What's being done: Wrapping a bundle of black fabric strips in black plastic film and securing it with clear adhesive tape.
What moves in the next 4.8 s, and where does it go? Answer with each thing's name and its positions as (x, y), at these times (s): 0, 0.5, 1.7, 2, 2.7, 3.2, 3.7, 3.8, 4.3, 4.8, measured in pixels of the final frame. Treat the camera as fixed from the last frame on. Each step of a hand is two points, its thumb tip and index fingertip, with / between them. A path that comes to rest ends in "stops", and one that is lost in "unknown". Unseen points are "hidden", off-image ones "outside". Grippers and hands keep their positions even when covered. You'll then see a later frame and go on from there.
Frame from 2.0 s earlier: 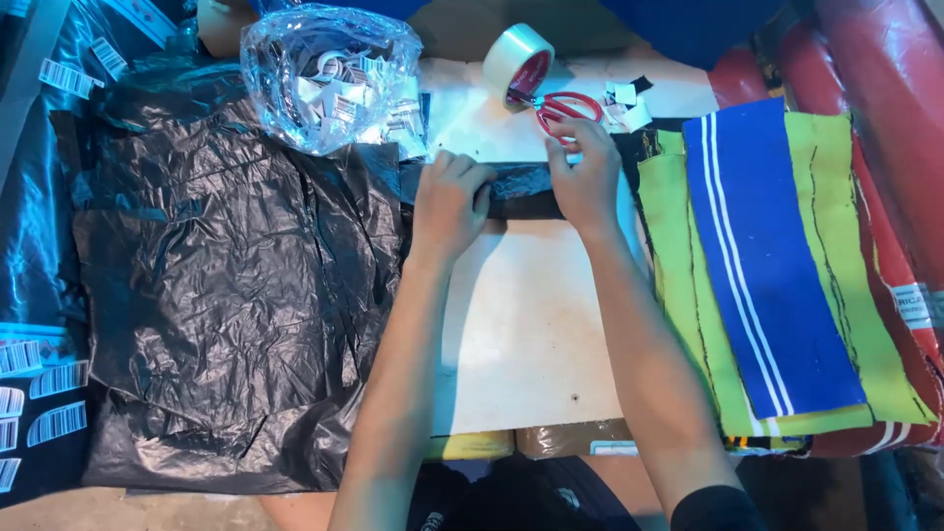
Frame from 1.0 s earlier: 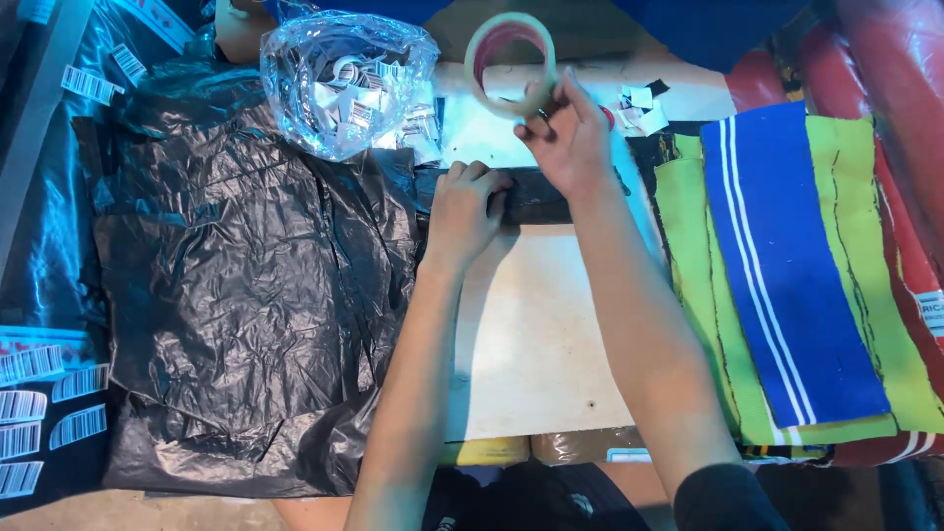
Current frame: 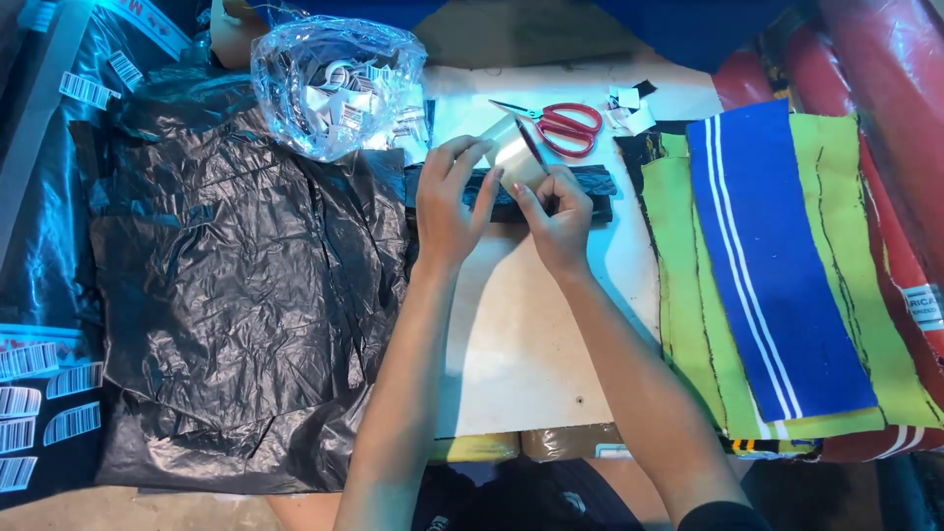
roll of clear tape with red core: (513, 153) (511, 157) (526, 152) (525, 150) (542, 148) (536, 149) (537, 145) (537, 146) (546, 139) (554, 143)
left hand: (496, 164)/(493, 142) (499, 166)/(499, 159) (490, 171)/(486, 177) (490, 171)/(488, 179) (504, 172)/(502, 153) (494, 167)/(495, 161) (496, 172)/(495, 176) (497, 173)/(495, 177) (511, 181)/(503, 180) (504, 169)/(499, 169)
right hand: (516, 183)/(536, 211) (504, 185)/(527, 210) (504, 190)/(522, 176) (505, 189)/(518, 175) (511, 183)/(523, 166) (510, 187)/(520, 166) (513, 182)/(516, 166) (514, 181)/(516, 165) (523, 174)/(529, 151) (516, 173)/(603, 124)

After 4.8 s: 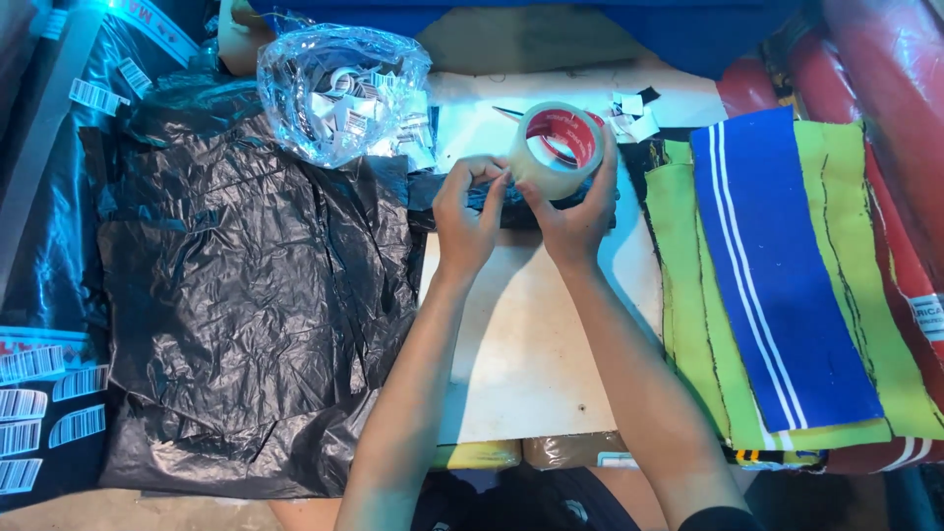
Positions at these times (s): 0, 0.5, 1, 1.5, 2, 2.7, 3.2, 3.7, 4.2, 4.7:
roll of clear tape with red core: (556, 149) (552, 154) (540, 151) (545, 150) (527, 150) (533, 155) (539, 154) stops
left hand: (506, 174)/(501, 175) (510, 177)/(504, 162) (499, 177)/(500, 174) (500, 176)/(507, 175) (503, 177)/(481, 170) (512, 185)/(482, 173) (517, 184)/(487, 171) (483, 162)/(482, 158) (483, 159)/(486, 152) (497, 166)/(483, 151)
right hand: (518, 178)/(605, 130) (508, 189)/(601, 130) (512, 188)/(584, 126) (521, 187)/(589, 128) (513, 187)/(567, 129) (517, 187)/(576, 127) (519, 189)/(588, 128) (524, 178)/(591, 120) (528, 177)/(593, 121) (518, 184)/(586, 125)

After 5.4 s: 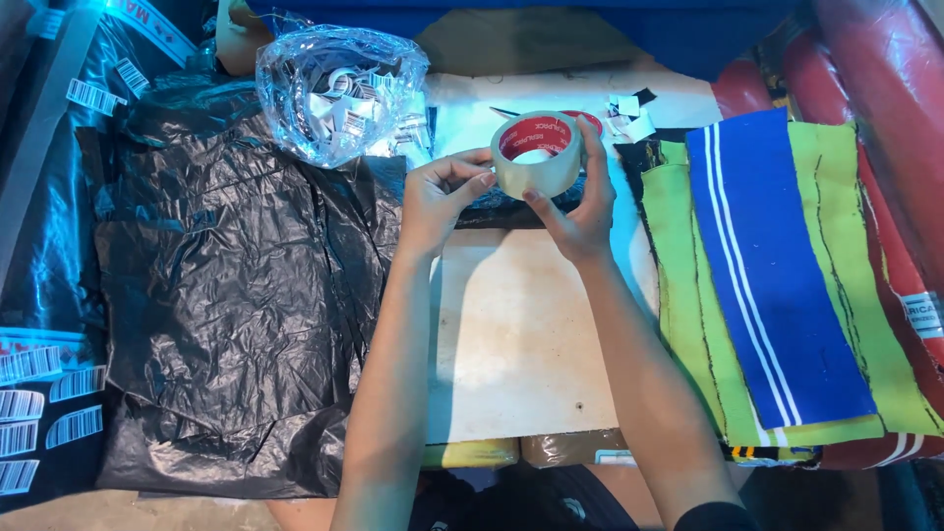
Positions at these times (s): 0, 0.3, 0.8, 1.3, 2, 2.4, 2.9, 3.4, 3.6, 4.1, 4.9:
roll of clear tape with red core: (537, 153) (546, 151) (521, 150) (485, 116) (524, 133) (564, 129) (562, 131) (539, 135) (515, 120) (466, 90) (493, 95)
red-handled scissors: (578, 118) (578, 118) (578, 118) (545, 136) (595, 142) (629, 158) (631, 162) (609, 156) (597, 152) (529, 215) (483, 188)
left hand: (494, 177)/(491, 168) (504, 185)/(503, 185) (504, 173)/(469, 158) (465, 142)/(427, 146) (506, 152)/(465, 142) (490, 140)/(491, 139) (481, 138)/(492, 133) (514, 158)/(470, 143) (483, 142)/(446, 142) (431, 127)/(413, 141) (462, 126)/(431, 135)
right hand: (523, 187)/(580, 122) (532, 180)/(585, 116) (548, 160)/(561, 119) (563, 143)/(556, 117) (563, 134)/(569, 120) (587, 152)/(614, 127) (584, 155)/(611, 129) (558, 158)/(583, 134) (565, 160)/(568, 150) (516, 241)/(516, 236) (465, 202)/(481, 211)

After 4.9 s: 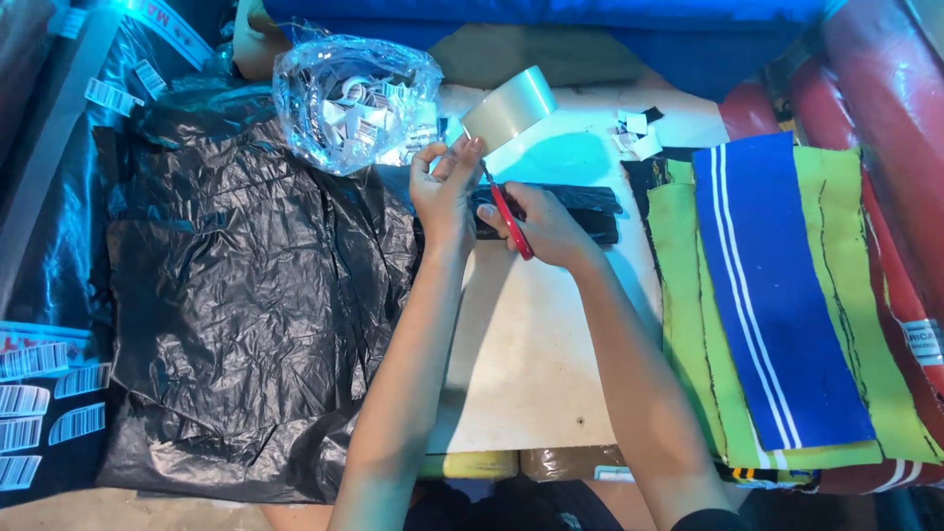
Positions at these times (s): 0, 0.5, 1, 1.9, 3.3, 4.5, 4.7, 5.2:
roll of clear tape with red core: (507, 111) (510, 116) (507, 121) (500, 162) (526, 119) stops
red-handled scissors: (500, 205) (499, 206) (494, 211) (557, 251) (585, 169) (611, 156) stops
left hand: (476, 140)/(445, 147) (480, 142)/(445, 146) (481, 145)/(444, 150) (487, 151)/(419, 135) (512, 187)/(514, 147) (500, 171)/(499, 130) (496, 186)/(479, 146) (463, 184)/(458, 130)
right hand: (477, 214)/(491, 224) (479, 209)/(485, 222) (476, 212)/(479, 219) (564, 255)/(569, 263) (591, 171)/(590, 167) (497, 233)/(506, 228) (507, 221)/(503, 204) (515, 196)/(507, 184)

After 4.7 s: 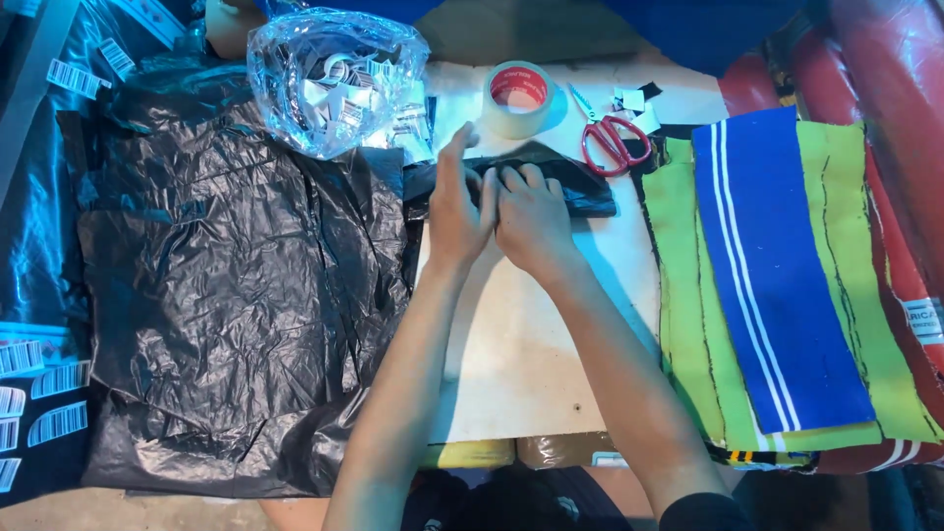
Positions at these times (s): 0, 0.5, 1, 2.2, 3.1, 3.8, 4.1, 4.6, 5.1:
left hand: (488, 169)/(470, 126) (454, 167)/(447, 109) (453, 169)/(453, 111) (479, 165)/(482, 120) (477, 169)/(477, 121) (481, 172)/(482, 129) (482, 174)/(482, 137) (476, 161)/(479, 132) (452, 162)/(486, 117)
right hand: (501, 205)/(496, 188) (509, 179)/(500, 167) (523, 165)/(520, 160) (493, 179)/(500, 163) (535, 138)/(536, 111) (514, 164)/(508, 156) (508, 164)/(509, 161) (511, 166)/(509, 167) (508, 173)/(504, 172)

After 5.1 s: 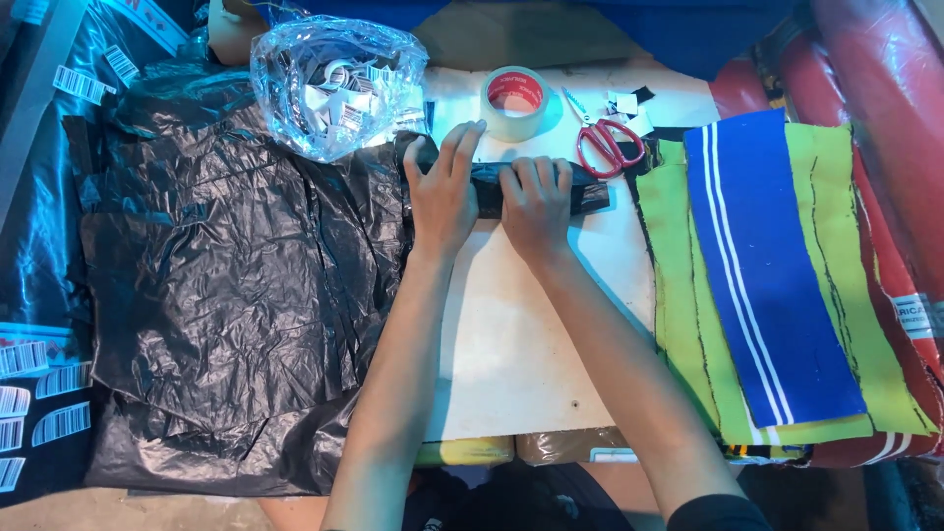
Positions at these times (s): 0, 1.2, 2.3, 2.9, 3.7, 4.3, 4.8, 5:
bundle wrapped in black plastic film: (497, 190) (494, 190) (502, 190) (504, 178) (504, 169) stops
left hand: (449, 165)/(483, 120) (429, 171)/(434, 99) (477, 179)/(496, 129) (472, 137)/(493, 88) (494, 134)/(509, 100) (460, 165)/(454, 108) (461, 163)/(466, 112) (460, 164)/(468, 113)
right hand: (504, 175)/(501, 174) (503, 182)/(494, 182) (510, 198)/(505, 186) (491, 205)/(495, 189) (486, 194)/(491, 179) (483, 183)/(505, 159) (482, 174)/(491, 156) (473, 187)/(485, 168)

